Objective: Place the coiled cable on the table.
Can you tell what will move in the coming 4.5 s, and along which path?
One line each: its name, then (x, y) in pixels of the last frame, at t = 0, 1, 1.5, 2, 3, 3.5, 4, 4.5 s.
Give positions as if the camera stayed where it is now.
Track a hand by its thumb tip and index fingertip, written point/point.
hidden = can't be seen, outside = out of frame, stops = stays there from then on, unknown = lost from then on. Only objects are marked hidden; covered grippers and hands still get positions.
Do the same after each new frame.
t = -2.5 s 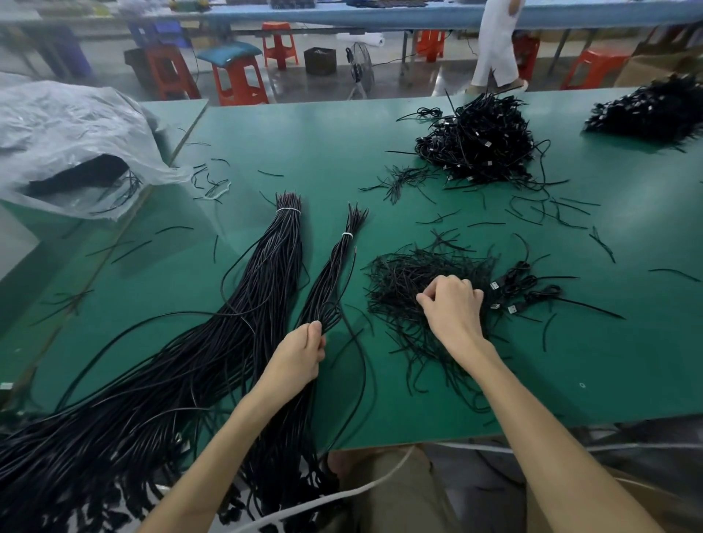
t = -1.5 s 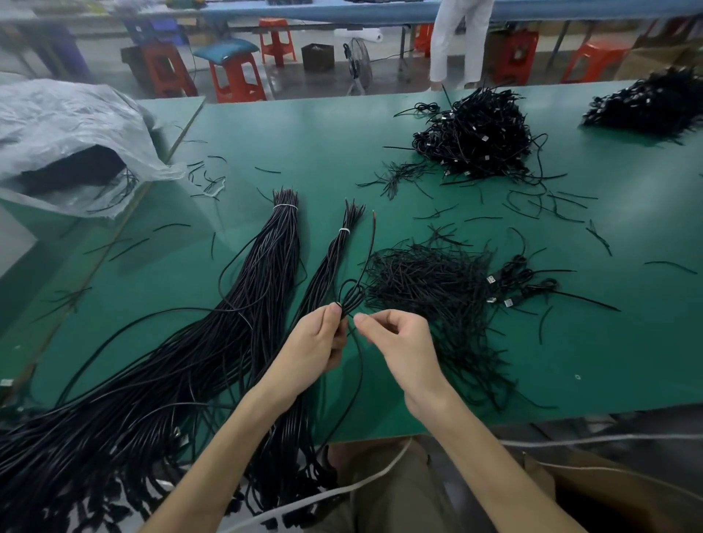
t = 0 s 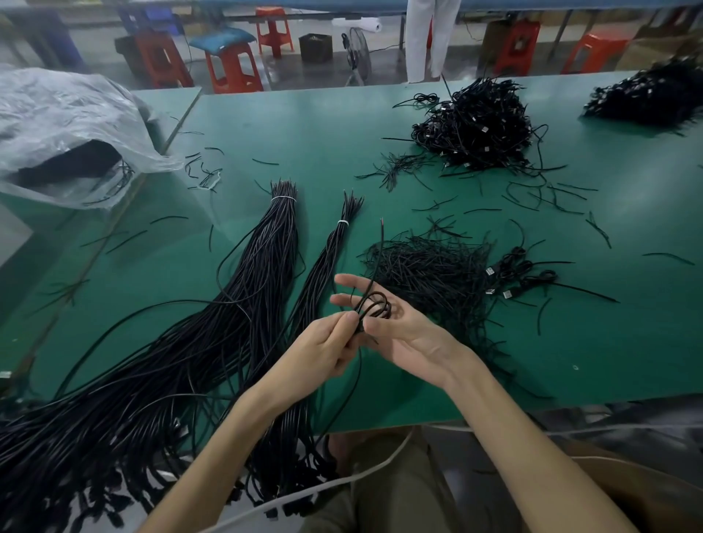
black USB cable: (369, 309) (365, 311) (358, 322) (363, 327) (350, 317) (339, 317) (354, 315) (343, 317)
black twist tie: (361, 324) (361, 327) (364, 323) (365, 325) (363, 318) (348, 319) (363, 309) (356, 316)
left hand: (356, 312)/(349, 343) (351, 309)/(348, 342) (367, 337)/(359, 305) (361, 332)/(359, 313) (353, 328)/(349, 314) (342, 306)/(327, 343) (335, 324)/(356, 261) (345, 285)/(316, 330)
right hand: (354, 321)/(332, 282) (362, 330)/(366, 321) (369, 322)/(380, 327) (367, 332)/(375, 335) (368, 315)/(368, 321) (369, 311)/(363, 326) (383, 311)/(376, 310) (380, 310)/(373, 318)

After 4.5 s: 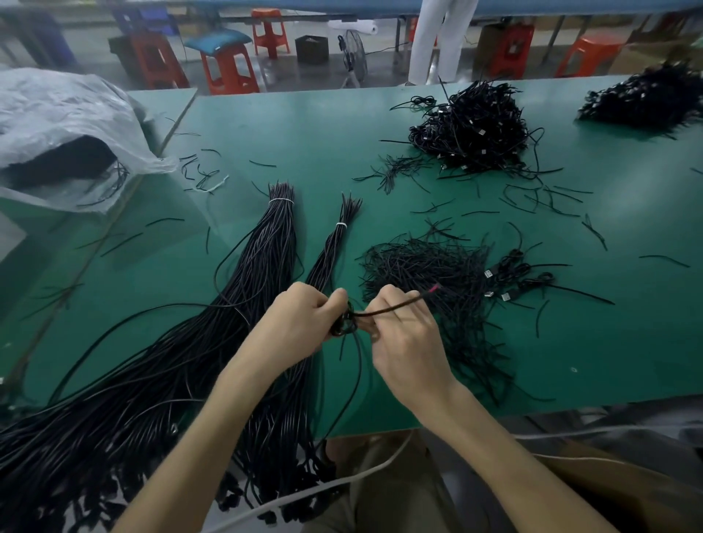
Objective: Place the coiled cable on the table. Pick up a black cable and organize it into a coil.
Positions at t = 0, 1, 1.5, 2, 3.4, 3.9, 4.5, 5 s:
black USB cable: (345, 322) (490, 253) (514, 251) stops
black USB cable: (357, 380) (362, 339) (337, 292) (406, 328) (367, 346) (349, 325) (355, 298) (313, 273)
left hand: (345, 289)/(316, 335) (373, 298)/(367, 318) (308, 229)/(317, 241) (386, 325)/(399, 356) (317, 312)/(306, 349) (331, 323)/(351, 328) (349, 310)/(357, 300) (313, 283)/(321, 268)
right hand: (381, 314)/(373, 322) (479, 262)/(487, 247) (334, 318)/(312, 348) (430, 247)/(421, 271) (440, 289)/(430, 298) (396, 284)/(401, 296) (375, 301)/(368, 305) (346, 266)/(329, 292)

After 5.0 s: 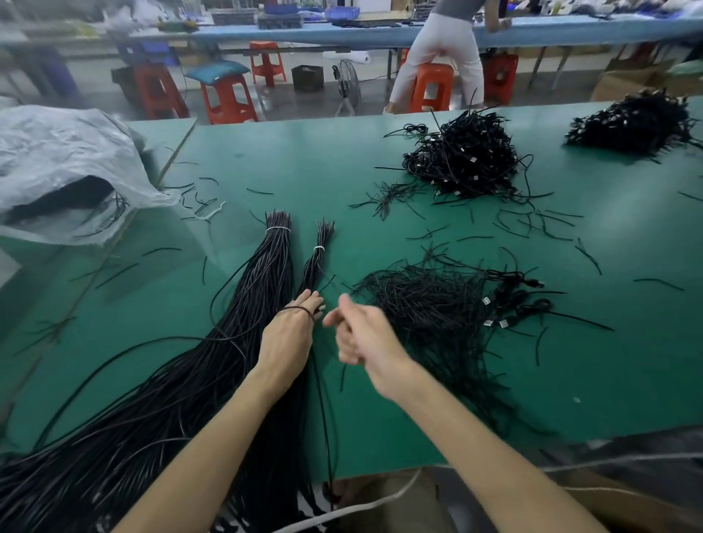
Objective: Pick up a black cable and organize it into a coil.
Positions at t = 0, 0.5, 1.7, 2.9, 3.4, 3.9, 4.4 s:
black USB cable: (311, 313) (307, 322) (339, 317) (294, 355) (324, 370) (312, 368) (333, 364)
left hand: (310, 313)/(318, 298) (308, 315)/(315, 302) (304, 326)/(328, 312) (272, 316)/(304, 316) (323, 381)/(335, 409) (285, 325)/(305, 331) (326, 333)/(336, 373)
right hand: (344, 299)/(327, 326) (320, 344)/(299, 382) (399, 297)/(387, 296) (352, 335)/(360, 357) (386, 290)/(390, 312) (371, 355)/(367, 376) (341, 394)/(350, 339)

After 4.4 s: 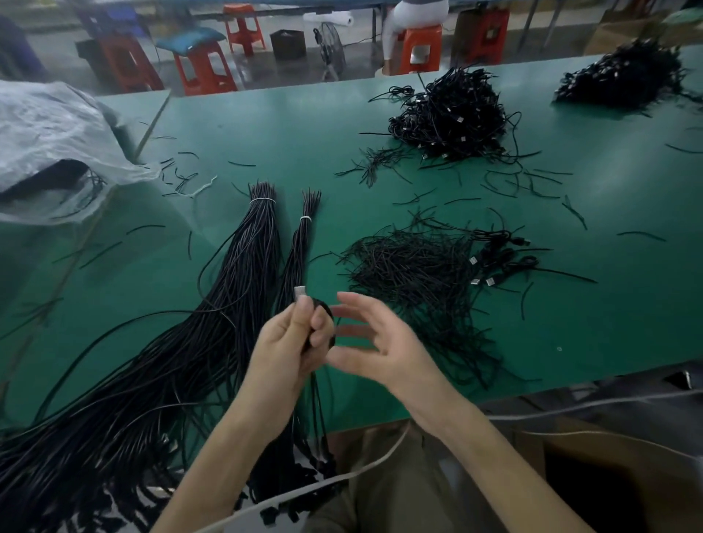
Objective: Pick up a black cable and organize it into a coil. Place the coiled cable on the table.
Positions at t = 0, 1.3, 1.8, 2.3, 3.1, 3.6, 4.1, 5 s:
black USB cable: (319, 322) (322, 335) (315, 351) (319, 366) (306, 284) (308, 286) (305, 285) (317, 293)
black twist tie: hidden hidden hidden hidden hidden (400, 265) (381, 252) (322, 310)
left hand: (310, 293)/(322, 331) (312, 333)/(322, 344) (315, 337)/(311, 370) (316, 365)/(312, 361) (299, 292)/(299, 317) (300, 292)/(304, 318) (298, 294)/(302, 317) (308, 298)/(312, 323)
right hand: (327, 350)/(335, 299) (321, 355)/(328, 306) (332, 363)/(331, 365) (328, 373)/(339, 381) (389, 261)/(397, 258) (404, 263)/(404, 268) (380, 251)/(381, 258) (327, 312)/(329, 321)

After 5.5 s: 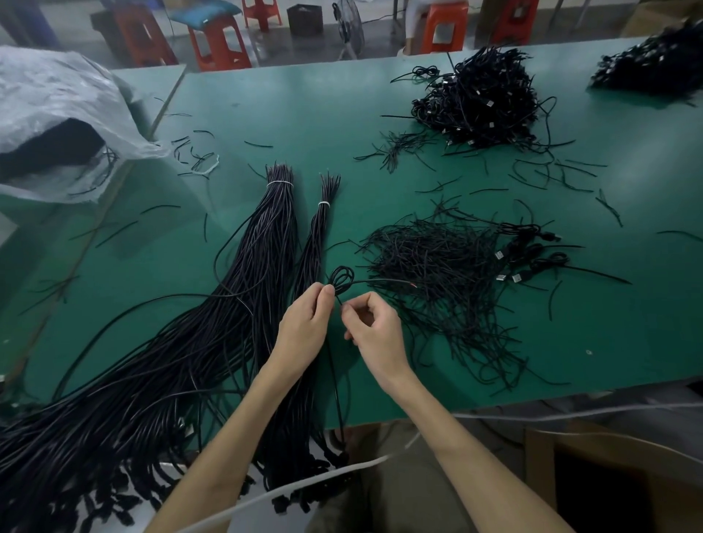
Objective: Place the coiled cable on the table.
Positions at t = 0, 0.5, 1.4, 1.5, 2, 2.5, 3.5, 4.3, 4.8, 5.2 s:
black USB cable: (338, 282) (336, 281) (344, 305) (343, 301) (348, 309) (342, 303) (343, 308) (341, 316) (332, 318) (363, 301)
black twist tie: (339, 301) (335, 300) (339, 313) (343, 309) (355, 306) (347, 312) (350, 316) (351, 312) (340, 311) (374, 295)
left hand: (329, 285)/(327, 313) (325, 284)/(322, 313) (333, 297)/(325, 329) (333, 294)/(327, 326) (330, 306)/(340, 292) (337, 308)/(340, 295) (346, 314)/(327, 319) (338, 322)/(348, 286) (334, 283)/(315, 328) (325, 292)/(329, 325)
right hand: (343, 307)/(345, 315) (339, 305)/(340, 308) (339, 318)/(343, 312) (346, 310)/(347, 311) (361, 304)/(367, 315) (346, 313)/(350, 318) (350, 316)/(361, 328) (355, 314)/(361, 322) (349, 308)/(354, 317) (377, 293)/(381, 305)

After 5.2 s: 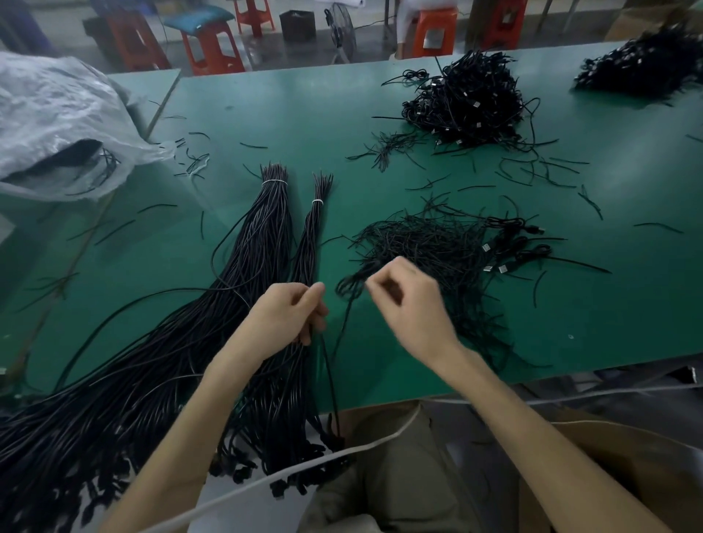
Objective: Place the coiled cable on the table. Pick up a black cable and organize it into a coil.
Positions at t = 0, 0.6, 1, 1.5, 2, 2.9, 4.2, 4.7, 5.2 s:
black USB cable: (354, 285) (496, 223) (496, 228) stops
black USB cable: hidden hidden (343, 345) (355, 309) (381, 312) (461, 196) (373, 343) (326, 328) (351, 320)
left hand: (319, 281)/(324, 314) (320, 320)/(303, 318) (335, 304)/(328, 321) (328, 293)/(330, 277) (310, 275)/(325, 235) (409, 323)/(425, 348) (260, 253)/(265, 273) (275, 223)/(274, 251) (355, 329)/(377, 344)
right hand: (369, 281)/(372, 292) (502, 228)/(503, 231) (419, 262)/(414, 237) (338, 295)/(332, 297) (358, 291)/(341, 313) (450, 153)/(418, 156) (447, 317)/(437, 281) (322, 352)/(321, 369) (336, 290)/(382, 327)

